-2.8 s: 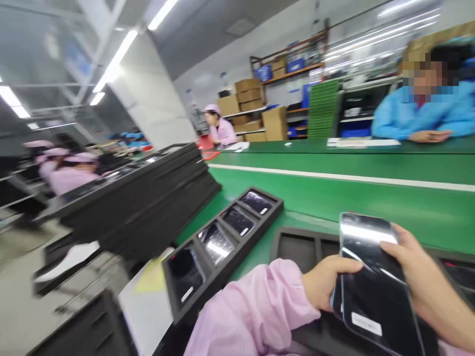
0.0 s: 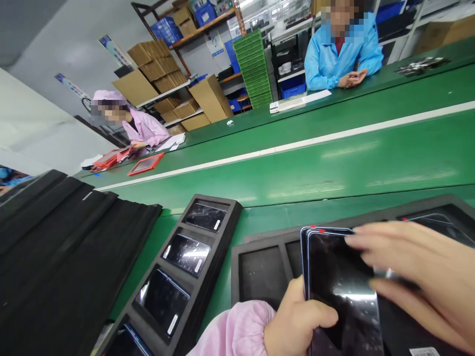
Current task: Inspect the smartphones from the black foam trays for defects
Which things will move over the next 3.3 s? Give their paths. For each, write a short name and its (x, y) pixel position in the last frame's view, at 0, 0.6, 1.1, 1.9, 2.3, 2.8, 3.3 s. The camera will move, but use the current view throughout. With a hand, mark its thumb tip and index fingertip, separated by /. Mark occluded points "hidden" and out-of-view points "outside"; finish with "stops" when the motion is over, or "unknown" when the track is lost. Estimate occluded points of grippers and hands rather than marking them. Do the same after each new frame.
blue smartphone: (344, 292) (337, 305) (331, 298) (358, 338) stops
blue smartphone: (338, 292) (328, 304) (322, 304) (316, 316) (342, 306) (306, 288) (330, 326)
left hand: (335, 321)/(345, 296) (332, 304)/(335, 287) (315, 266)/(322, 263) (324, 304)/(325, 281) (357, 330)/(349, 310) (300, 260)/(317, 268) (335, 297)/(330, 309)
right hand: (374, 282)/(354, 265) outside (330, 256)/(340, 262) (323, 230)/(321, 233) (357, 280)/(349, 289) (339, 280)/(332, 282) (328, 244)/(321, 241)

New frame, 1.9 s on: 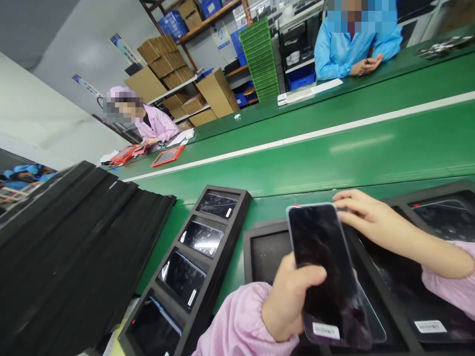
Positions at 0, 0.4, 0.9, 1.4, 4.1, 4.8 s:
black foam tray: (371, 272) (371, 272) (371, 272) (371, 272) outside outside
blue smartphone: (364, 302) (364, 302) (364, 302) (364, 302) outside outside
blue smartphone: (327, 274) (350, 270) (319, 258) (340, 287) outside outside
blue smartphone: hidden hidden hidden hidden (279, 261) (263, 264)
left hand: (332, 273)/(333, 257) (363, 296)/(356, 284) (310, 237)/(326, 247) (343, 270)/(337, 282) (268, 255)/(255, 239) (258, 243)/(249, 220)
right hand: (333, 212)/(329, 216) (365, 252)/(357, 263) (347, 255)/(340, 258) (337, 225)/(330, 223) outside unknown

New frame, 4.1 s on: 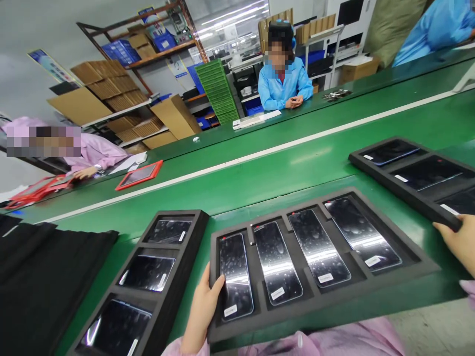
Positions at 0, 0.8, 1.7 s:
black foam tray: (423, 178) (413, 178) (413, 178)
blue smartphone: (456, 201) (446, 206) (446, 206)
blue smartphone: (235, 275) (217, 282) (234, 255)
blue smartphone: (277, 261) (277, 261) (256, 268)
blue smartphone: (318, 246) (318, 246) (337, 240)
left hand: (221, 271)/(211, 259) (210, 261)/(203, 240) (250, 250)/(252, 234)

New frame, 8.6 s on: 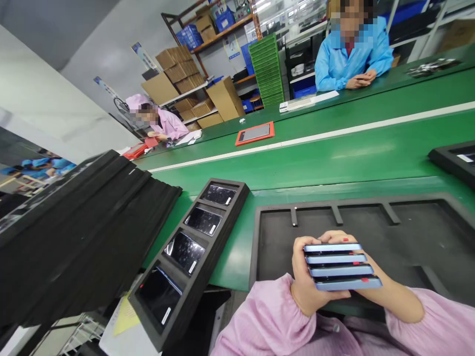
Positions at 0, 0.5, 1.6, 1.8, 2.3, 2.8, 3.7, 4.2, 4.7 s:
blue smartphone: (332, 248) (318, 240) (319, 233) (316, 241) (337, 254) (340, 261) (330, 244) (335, 257) (338, 267)
blue smartphone: (336, 259) (325, 238) (321, 229) (326, 224) (340, 261) (349, 280) (333, 248) (343, 272) (349, 290)
blue smartphone: (347, 284) (337, 233) (332, 229) (344, 224) (349, 284) (358, 304) (338, 269) (348, 297) (355, 317)
blue smartphone: (341, 271) (332, 235) (324, 225) (331, 220) (344, 265) (353, 284) (336, 254) (348, 274) (355, 293)
left hand: (356, 307)/(314, 242) (307, 212)/(316, 217) (319, 202)/(324, 205) (311, 194)/(317, 198) (333, 267)/(322, 247) (331, 269)/(326, 257) (342, 272)/(316, 242) unknown
right hand: (327, 261)/(327, 243) (329, 259)/(327, 233) (341, 278)/(316, 287) (339, 265)/(320, 272) (336, 279)/(338, 254) (353, 299)/(346, 269) (333, 264)/(335, 241) (362, 320)/(343, 265) (371, 343)/(352, 280)

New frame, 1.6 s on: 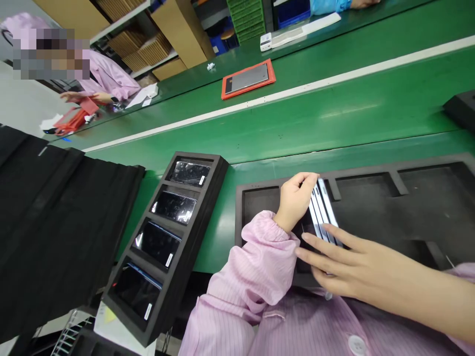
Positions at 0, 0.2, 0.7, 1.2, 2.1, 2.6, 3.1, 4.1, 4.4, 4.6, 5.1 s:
blue smartphone: (315, 216) (314, 232) (348, 259) (354, 271) (338, 245) (353, 276) (355, 288) (349, 276) (349, 280) (348, 283) (352, 286)
blue smartphone: (320, 214) (331, 211) (340, 260) (348, 282) (329, 244) (339, 283) (346, 300) (353, 286) (356, 290) (361, 297) (358, 304)
blue smartphone: (330, 210) (351, 207) (355, 289) (365, 315) (341, 269) (356, 317) (364, 338) (365, 318) (369, 324) (374, 331) (371, 339)
blue smartphone: (325, 212) (342, 210) (359, 287) (373, 319) (345, 267) (371, 325) (381, 350) (372, 325) (373, 331) (378, 339) (379, 347)
left hand: (315, 176)/(321, 180) (309, 170)/(315, 173) (337, 267)/(323, 242) (336, 274)/(329, 258) (348, 274)/(314, 235) unknown
right hand: (339, 266)/(311, 280) (343, 261)/(320, 274) (355, 311)/(358, 273) (380, 341)/(373, 299) (354, 298)/(352, 252) outside/(365, 287) outside/(377, 309) outside/(371, 293) outside/(371, 296) outside/(374, 301) outside/(378, 312)

